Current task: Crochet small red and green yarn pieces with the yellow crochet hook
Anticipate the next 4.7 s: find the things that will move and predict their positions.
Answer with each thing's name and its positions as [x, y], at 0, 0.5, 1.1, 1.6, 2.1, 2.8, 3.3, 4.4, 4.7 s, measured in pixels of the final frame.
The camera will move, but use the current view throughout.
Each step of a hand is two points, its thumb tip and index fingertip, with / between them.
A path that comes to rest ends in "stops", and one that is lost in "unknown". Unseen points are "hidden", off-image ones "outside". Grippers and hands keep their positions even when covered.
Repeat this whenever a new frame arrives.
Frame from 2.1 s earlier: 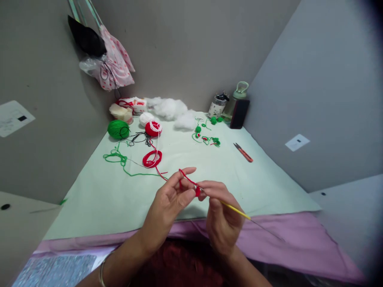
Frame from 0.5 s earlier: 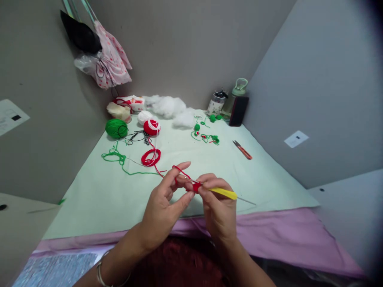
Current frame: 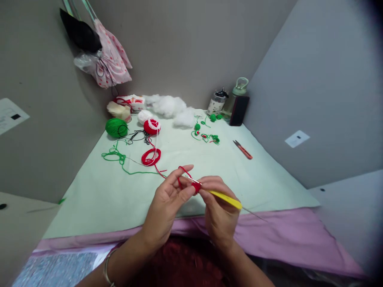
yellow crochet hook: [226, 199] [229, 193] [212, 223] [229, 186] [231, 187] [222, 189] [225, 194] [222, 189] [220, 187]
left hand: [195, 185]/[191, 167] [190, 184]/[186, 168] [192, 186]/[184, 163] [192, 184]/[189, 168] [192, 186]/[188, 169] [194, 188]/[188, 168] [195, 187]/[191, 168] [188, 183]/[186, 166] [189, 187]/[186, 166]
right hand: [198, 188]/[201, 188] [207, 185]/[199, 184] [194, 194]/[192, 187] [211, 182]/[204, 183] [212, 182]/[206, 184] [197, 186]/[202, 185] stops

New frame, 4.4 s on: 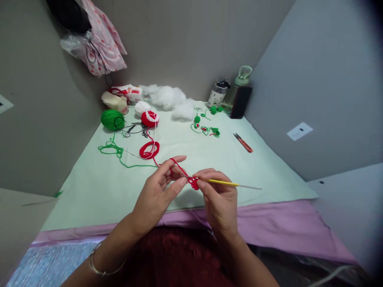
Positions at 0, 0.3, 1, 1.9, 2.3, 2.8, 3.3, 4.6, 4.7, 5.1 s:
yellow crochet hook: [223, 183] [220, 180] [226, 186] [223, 177] [232, 200] [236, 189] [230, 189] [234, 199] [236, 194] [228, 196]
left hand: [188, 177]/[185, 159] [189, 181]/[186, 159] [195, 184]/[194, 171] [190, 178]/[185, 159] [190, 178]/[180, 156] [191, 180]/[188, 161] [193, 183]/[190, 163] [192, 181]/[193, 165] [190, 179]/[192, 165] [195, 182]/[190, 161]
right hand: [196, 180]/[202, 179] [196, 180]/[202, 179] [200, 181]/[206, 181] [210, 175]/[203, 174] [206, 191]/[195, 184] [217, 186]/[208, 185] [208, 184]/[201, 183] [209, 188]/[202, 185] [213, 187]/[206, 184] [205, 187]/[198, 182]

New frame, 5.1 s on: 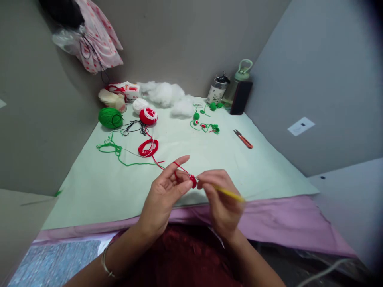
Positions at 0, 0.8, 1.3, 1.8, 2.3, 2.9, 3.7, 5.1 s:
yellow crochet hook: [227, 193] [231, 182] [202, 214] [228, 188] [231, 179] [236, 179] [232, 197] [238, 178]
small red crochet piece: [193, 182] [194, 183] [190, 181] [196, 182] [186, 179] [185, 178] [192, 183] [190, 178]
left hand: [194, 179]/[188, 158] [195, 180]/[196, 163] [192, 176]/[189, 160] [196, 180]/[194, 164] [188, 174]/[190, 165] [188, 174]/[190, 165] [193, 177]/[191, 159] [192, 171]/[192, 162]
right hand: [204, 183]/[196, 179] [209, 179]/[201, 176] [195, 194]/[185, 187] [203, 182]/[196, 179] [216, 175]/[209, 175] [218, 175]/[210, 174] [206, 187]/[196, 181] [220, 175]/[214, 173]

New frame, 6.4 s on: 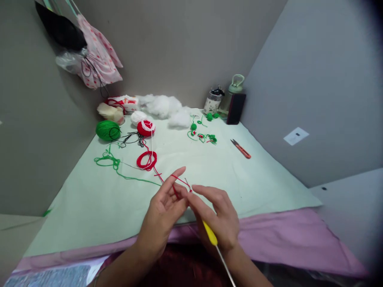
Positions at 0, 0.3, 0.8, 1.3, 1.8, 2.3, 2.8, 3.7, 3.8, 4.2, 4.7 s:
yellow crochet hook: [209, 231] [226, 192] [204, 238] [228, 201] [223, 217] [225, 196] [227, 192] [226, 193] [230, 201] [226, 202] [227, 200]
left hand: [192, 194]/[184, 170] [190, 195]/[192, 177] [191, 195]/[186, 173] [192, 199]/[190, 178] [188, 193]/[188, 179] [186, 193]/[184, 178] [184, 191]/[184, 177] [190, 196]/[189, 177] [192, 197]/[189, 176] [184, 192]/[180, 171] [185, 193]/[179, 172]
right hand: [197, 203]/[187, 194] [207, 193]/[198, 193] [190, 213]/[182, 204] [208, 196]/[199, 198] [200, 204]/[191, 197] [210, 195]/[202, 195] [212, 192]/[203, 192] [212, 191]/[204, 191] [209, 196]/[203, 194] [205, 196]/[197, 193] [210, 196]/[201, 197]

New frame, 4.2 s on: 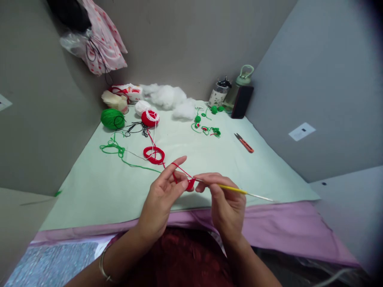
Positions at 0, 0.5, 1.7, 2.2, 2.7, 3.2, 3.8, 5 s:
yellow crochet hook: [230, 188] [231, 186] [234, 196] [238, 190] [238, 192] [227, 186] [227, 183] [239, 186]
small red crochet piece: [191, 184] [191, 182] [191, 185] [190, 184] [189, 187] [188, 193] [192, 184] [191, 187]
left hand: [189, 178]/[185, 159] [191, 178]/[185, 160] [196, 186]/[188, 162] [194, 185]/[188, 163] [192, 187]/[189, 166] [194, 196]/[193, 172] [194, 185]/[190, 166] [191, 183]/[192, 166]
right hand: [210, 182]/[202, 179] [214, 183]/[206, 182] [213, 190]/[205, 188] [218, 186]/[209, 186] [215, 191]/[205, 189] [209, 188]/[201, 191] [215, 179]/[208, 180] [226, 183]/[219, 184]

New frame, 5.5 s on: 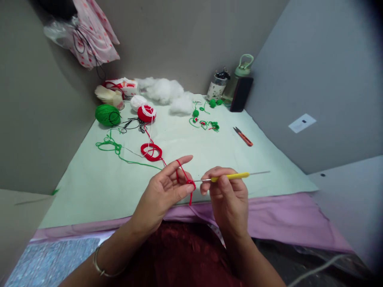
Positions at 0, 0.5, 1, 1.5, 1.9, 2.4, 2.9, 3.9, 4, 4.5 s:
yellow crochet hook: [232, 176] [229, 173] [223, 188] [224, 183] [219, 186] [215, 181] [222, 180] [222, 181] [220, 184] [210, 200]
small red crochet piece: [191, 185] [192, 190] [195, 184] [194, 184] [191, 181] [190, 175] [196, 172] [197, 174] [195, 174] [191, 177]
left hand: [197, 185]/[193, 158] [195, 185]/[198, 167] [196, 180]/[191, 157] [197, 180]/[186, 152] [193, 175]/[187, 157] [188, 166]/[186, 155] [192, 175]/[191, 175] [189, 178]/[187, 188] [189, 176]/[187, 187] [188, 176]/[183, 190]
right hand: [220, 175]/[212, 177] [220, 173]/[212, 176] [199, 183]/[196, 179] [204, 181]/[198, 178] [193, 178]/[190, 176] [190, 175]/[192, 173] [197, 171]/[200, 171] [195, 177]/[202, 177] [194, 178]/[200, 179] [191, 184]/[195, 189]

